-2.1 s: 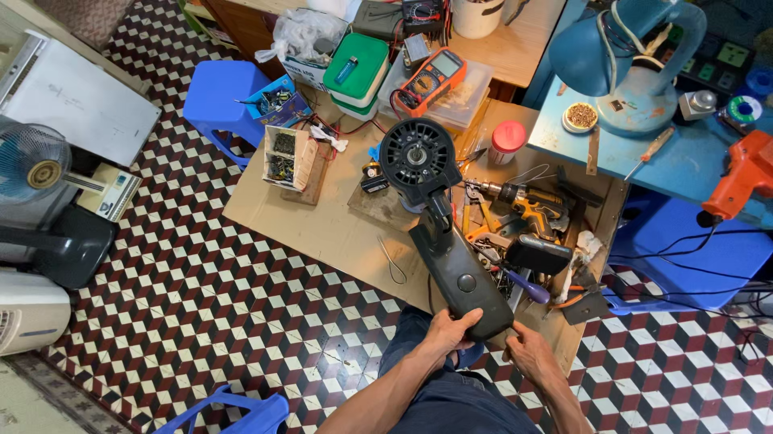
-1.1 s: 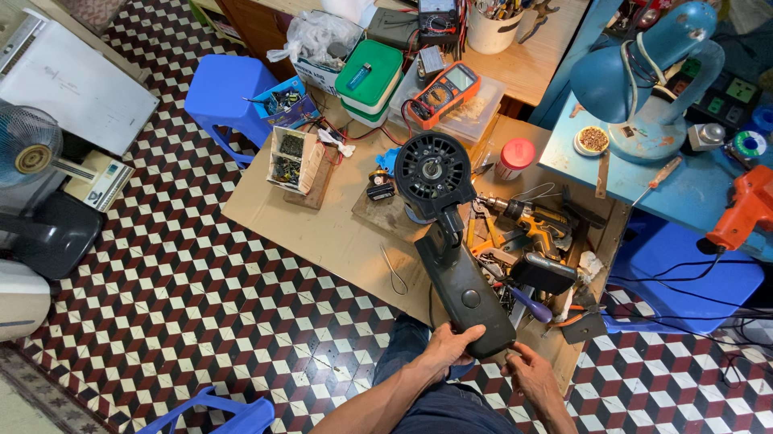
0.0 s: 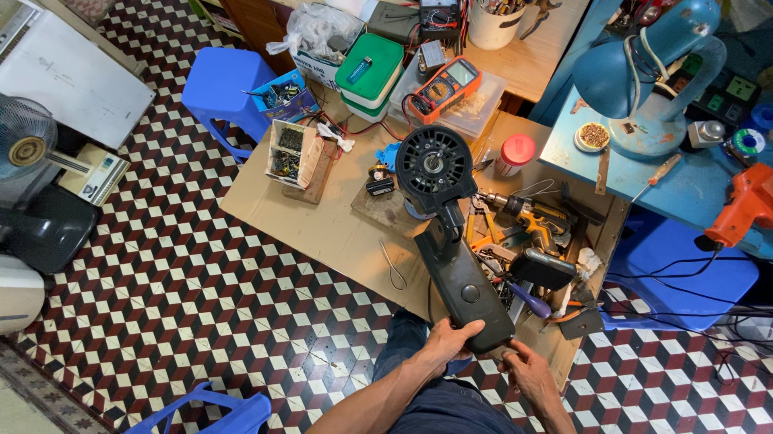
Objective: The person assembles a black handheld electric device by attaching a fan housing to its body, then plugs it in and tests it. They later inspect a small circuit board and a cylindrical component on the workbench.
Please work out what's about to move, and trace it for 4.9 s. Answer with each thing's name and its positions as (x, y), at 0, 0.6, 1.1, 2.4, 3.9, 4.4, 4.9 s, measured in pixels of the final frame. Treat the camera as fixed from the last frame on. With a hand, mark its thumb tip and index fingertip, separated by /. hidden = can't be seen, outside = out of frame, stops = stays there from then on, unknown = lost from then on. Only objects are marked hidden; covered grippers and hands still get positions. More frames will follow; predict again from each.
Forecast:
left hand: (479, 324)/(471, 324) (477, 320)/(478, 325) (468, 326)/(477, 340) (487, 360)/(489, 362) (464, 335)/(443, 325) (476, 324)/(449, 315) (415, 205)/(401, 187)

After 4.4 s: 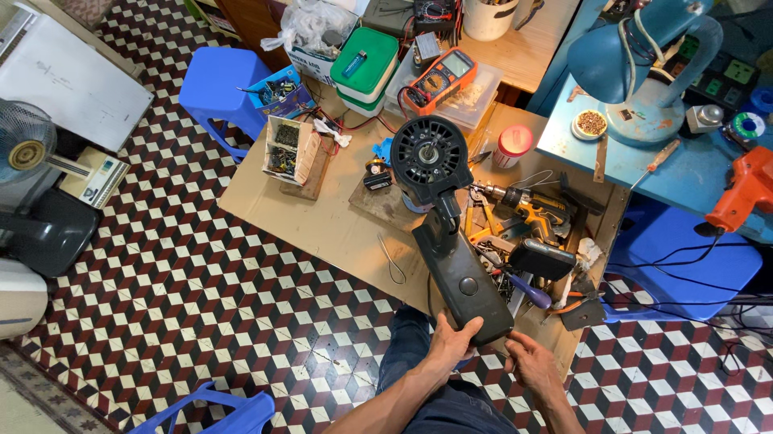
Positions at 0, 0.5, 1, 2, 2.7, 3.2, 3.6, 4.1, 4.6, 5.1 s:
black wall fan motor and body: (446, 229) (446, 233) (454, 239) (458, 241) (451, 248) (445, 229) (442, 227) (443, 229) (445, 240) (443, 251)
left hand: (478, 321)/(451, 312) (417, 202)/(403, 183) (440, 168)/(435, 153) (446, 168)/(444, 156) (463, 336)/(437, 322) (481, 331)/(463, 324) (476, 327)/(471, 328) (476, 329)/(472, 332) (460, 279)/(443, 265) (451, 278)/(446, 269)
right hand: (511, 343)/(508, 335) (509, 342)/(504, 338) (516, 349)/(512, 343) (521, 355)/(517, 349) (520, 360)/(517, 349) (507, 354)/(501, 348) (512, 362)/(507, 358) stops

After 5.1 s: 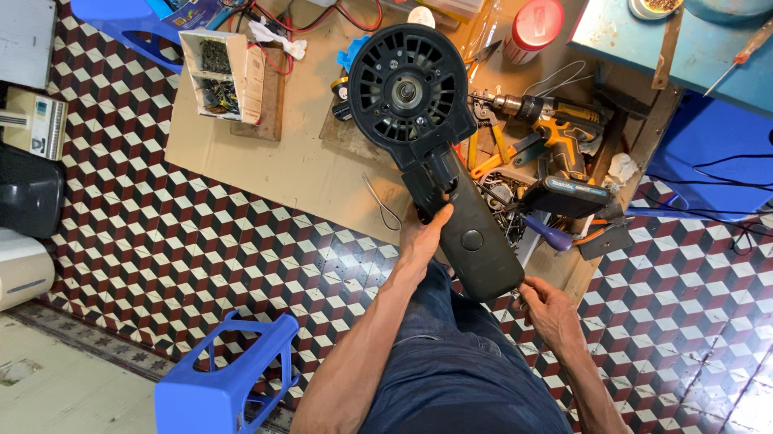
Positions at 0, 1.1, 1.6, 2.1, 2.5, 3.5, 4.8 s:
black wall fan motor and body: (437, 172) (409, 170) (401, 171) (397, 170) (410, 181) (445, 156) (475, 158)
left hand: (449, 207)/(442, 194) (439, 210)/(418, 198) (434, 205)/(424, 202) (424, 212)/(405, 200) (432, 183)/(421, 160) (419, 110)/(418, 110) (454, 189)/(450, 152)
right hand: (523, 286)/(514, 281) (506, 289)/(498, 281) (499, 301)/(493, 292) (509, 297)/(515, 281) (482, 279)/(491, 272) (572, 272)/(591, 272) (612, 199)/(625, 198)

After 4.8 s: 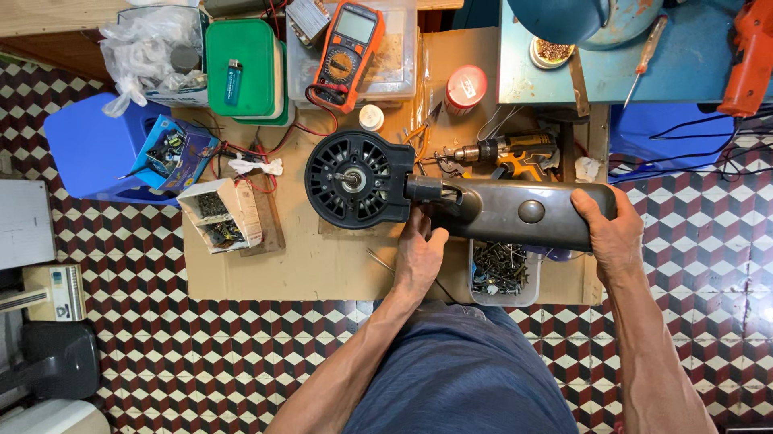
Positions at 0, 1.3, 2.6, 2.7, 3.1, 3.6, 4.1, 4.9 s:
black wall fan motor and body: (449, 199) (398, 242) (315, 245) (311, 245) (305, 247) (296, 260) (287, 287) (284, 273)
left hand: (441, 232)/(426, 200) (399, 252)/(385, 232) (338, 239)/(324, 239) (334, 240)/(318, 239) (325, 241)/(310, 244) (303, 255)/(299, 252) (271, 290)/(270, 284) (269, 279)/(272, 274)
right hand: (577, 196)/(589, 187) (515, 296)/(535, 284) (367, 265)/(368, 254) (364, 267)/(366, 259) (357, 269)/(365, 255) (356, 257)/(368, 249) (389, 300)/(399, 259) (369, 284)/(387, 256)

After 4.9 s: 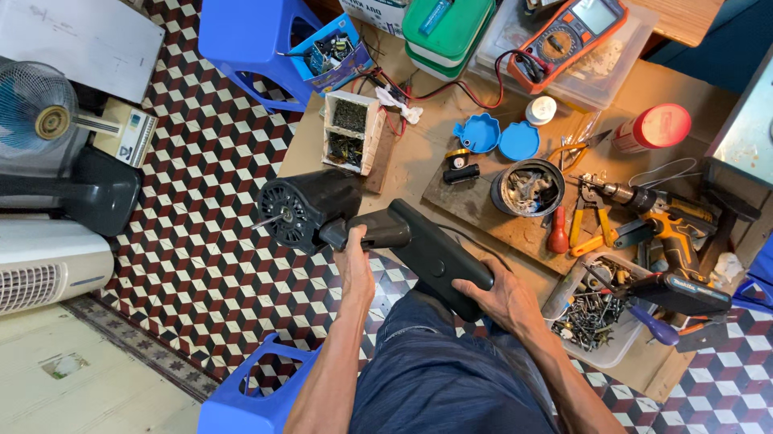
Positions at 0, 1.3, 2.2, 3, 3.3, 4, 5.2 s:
black wall fan motor and body: (374, 231) (355, 267) (336, 324) (245, 312) (280, 376) outside outside
black power cord with plug: (477, 244) (477, 244) (373, 281) (416, 313) (535, 385) (460, 342) outside
left hand: (359, 229)/(357, 226) (334, 259)/(342, 262) (294, 311)/(349, 296) (264, 365)/(256, 318) (290, 413)/(276, 370) outside outside
right hand: (457, 285)/(479, 265) (407, 354)/(430, 301) (401, 324)/(382, 290) (410, 400)/(402, 385) outside outside outside

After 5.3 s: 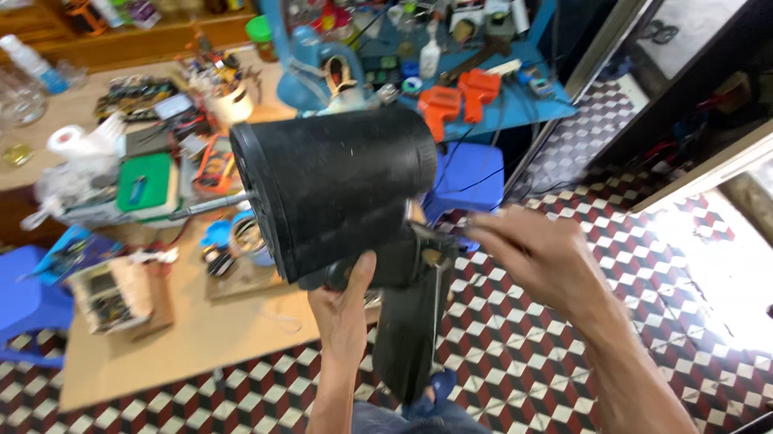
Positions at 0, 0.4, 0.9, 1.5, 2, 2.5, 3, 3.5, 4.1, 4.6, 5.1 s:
black wall fan motor and body: (362, 235) (445, 203) (465, 138) (428, 31) outside (412, 14) (389, 17) (415, 5) (414, 24) (383, 63) (371, 66)
black power cord with plug: (457, 235) (482, 196) (508, 197) (535, 198) (455, 192) (523, 137) (541, 166) (498, 208) (478, 124) stops
left hand: (369, 261)/(366, 261) (437, 222)/(430, 212) (460, 149)/(458, 145) (454, 55)/(440, 68) (468, 31)/(434, 27) (449, 49)/(427, 53) (435, 63)/(409, 74) (457, 51)/(423, 52) (444, 66)/(410, 51) (415, 89)/(392, 92) (417, 100)/(406, 113)
right hand: (482, 248)/(478, 238) (511, 179)/(505, 173) (565, 137)/(558, 140) (579, 188)/(565, 191) (508, 219)/(489, 213) (585, 127)/(572, 110) (594, 158)/(576, 154) (531, 200)/(522, 213) (487, 109)/(486, 104) (477, 109)/(481, 88) (484, 119)/(476, 93)

